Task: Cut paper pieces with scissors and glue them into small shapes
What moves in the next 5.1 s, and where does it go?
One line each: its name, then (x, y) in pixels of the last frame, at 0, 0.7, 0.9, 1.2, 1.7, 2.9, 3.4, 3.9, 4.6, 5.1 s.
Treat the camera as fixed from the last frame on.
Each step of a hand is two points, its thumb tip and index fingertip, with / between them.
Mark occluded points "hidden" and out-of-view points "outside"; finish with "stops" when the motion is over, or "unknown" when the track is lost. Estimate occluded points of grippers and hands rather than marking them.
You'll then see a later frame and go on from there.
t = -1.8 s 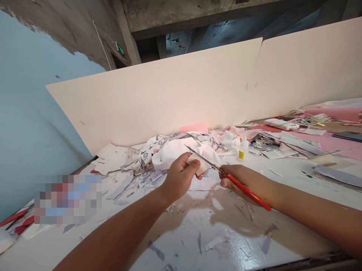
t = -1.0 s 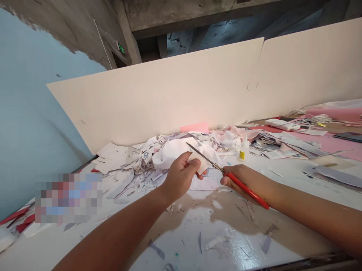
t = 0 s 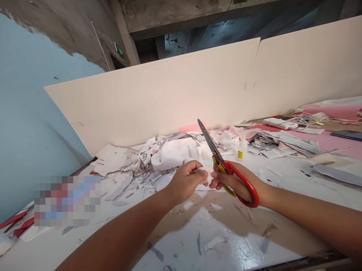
small pale paper piece: (207, 178) (187, 155) (187, 155) (189, 156) (184, 154) (190, 157) (190, 158) (189, 157) stops
left hand: (207, 172)/(204, 177) (187, 151)/(185, 153) (187, 151)/(186, 154) (190, 153)/(186, 156) (185, 150)/(182, 152) (189, 152)/(191, 156) (190, 152)/(189, 158) (188, 151)/(189, 155) (188, 150)/(187, 157) (187, 151)/(185, 160)
right hand: (213, 174)/(216, 178) (220, 177)/(221, 172) (220, 178)/(222, 173) (221, 180)/(223, 174) (221, 179)/(223, 172) (221, 179)/(232, 177) (220, 175)/(234, 177) stops

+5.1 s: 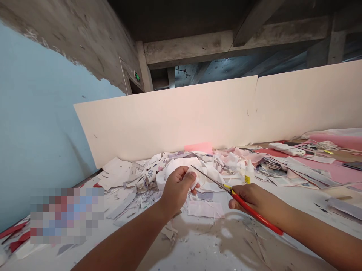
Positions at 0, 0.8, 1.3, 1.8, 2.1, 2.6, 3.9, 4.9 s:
red and yellow scissors: (231, 192) (231, 195) (231, 195) (230, 195) (230, 196) (231, 193) (224, 181) (233, 188)
small pale paper piece: (194, 178) (201, 185) (202, 186) (200, 187) (199, 186) (199, 185) (210, 189) (198, 176)
left hand: (195, 172)/(192, 181) (202, 179)/(200, 187) (202, 179)/(201, 185) (201, 178)/(201, 183) (199, 177)/(199, 185) (198, 177)/(198, 186) (217, 197)/(217, 192) (197, 180)/(196, 185)
right hand: (228, 199)/(241, 207) (227, 207)/(236, 207) (225, 207)/(238, 206) (226, 207)/(240, 208) (226, 203)/(238, 209) (225, 202)/(239, 207) (216, 188)/(220, 195) (231, 202)/(242, 200)

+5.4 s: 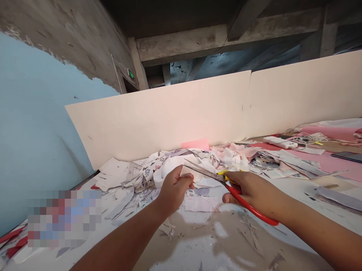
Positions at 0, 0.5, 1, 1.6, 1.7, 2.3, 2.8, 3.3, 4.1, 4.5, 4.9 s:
small pale paper piece: (190, 174) (191, 173) (191, 173) (191, 172) (191, 172) (191, 172) (207, 190) (197, 179) (191, 176) stops
left hand: (190, 175)/(189, 182) (190, 176)/(191, 181) (190, 175)/(191, 181) (190, 176)/(190, 180) (190, 175)/(191, 181) (190, 176)/(191, 181) (210, 196)/(212, 199) (198, 178)/(201, 187) (195, 174)/(194, 184) stops
right hand: (224, 195)/(235, 192) (224, 192)/(237, 193) (225, 193)/(238, 193) (224, 192)/(239, 193) (224, 192)/(239, 193) (224, 192)/(240, 194) (215, 191)/(228, 203) (217, 199)/(217, 189) (221, 202)/(235, 195) (220, 200)/(234, 196) (219, 198)/(236, 199)

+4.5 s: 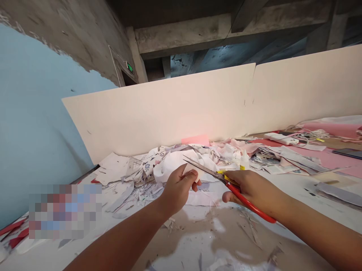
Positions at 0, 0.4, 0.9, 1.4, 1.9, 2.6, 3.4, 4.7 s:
red and yellow scissors: (226, 182) (226, 182) (227, 183) (227, 179) (227, 171) (228, 168) hidden (224, 182)
small pale paper piece: (192, 171) (193, 171) (192, 171) (192, 172) (196, 175) (212, 194) (190, 166) (190, 166)
left hand: (195, 170)/(196, 178) (195, 170)/(196, 179) (194, 170)/(195, 178) (193, 170)/(193, 179) (194, 171)/(198, 179) (209, 191)/(207, 195) (190, 166)/(189, 172) (191, 166)/(190, 174)
right hand: (221, 194)/(235, 191) (220, 193)/(237, 193) (222, 191)/(238, 194) (221, 187)/(233, 193) (222, 179)/(234, 183) (217, 186)/(222, 182) unknown

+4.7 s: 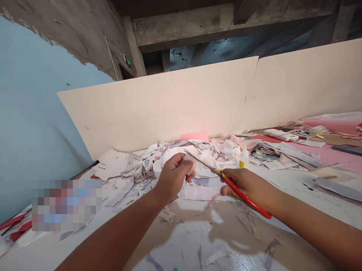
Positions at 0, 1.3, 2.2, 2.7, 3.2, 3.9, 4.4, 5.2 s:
small pale paper piece: (190, 162) (189, 161) (194, 164) (196, 167) stops
left hand: (191, 161)/(190, 169) (189, 161)/(186, 169) (193, 165)/(190, 173) (195, 168)/(193, 175) stops
right hand: (219, 190)/(233, 189) (218, 186)/(233, 192) (218, 191)/(227, 191) (217, 189)/(225, 191) (216, 191)/(230, 194) stops

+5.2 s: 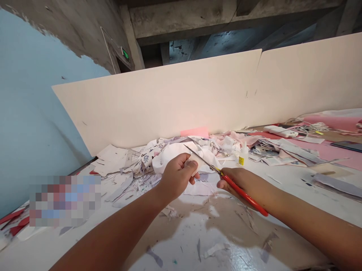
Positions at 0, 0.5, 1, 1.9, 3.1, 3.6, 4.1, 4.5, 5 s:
red and yellow scissors: (222, 175) (224, 167) (226, 177) (225, 174) stops
small pale paper piece: (197, 163) (195, 162) (207, 181) (212, 180) (213, 187) (214, 181) (218, 185) (216, 183) (213, 178)
pale pink paper strip: (199, 188) (199, 188) (199, 188) (199, 188) (199, 190) (196, 174) (203, 176) (204, 180) (203, 182)
left hand: (196, 162)/(194, 170) (193, 162)/(197, 166) (206, 177)/(203, 175) (188, 190)/(193, 179) (186, 183)/(189, 183) (185, 166)/(189, 159) (198, 169)/(194, 160) (200, 179)/(195, 165) (204, 189)/(202, 169)
right hand: (214, 183)/(229, 188) (222, 174)/(234, 179) (216, 180)/(213, 167) (215, 175)/(222, 182) (217, 182)/(216, 186) (218, 174)/(217, 178) (215, 175)/(221, 182) (215, 178)/(224, 183) (216, 173)/(219, 178)

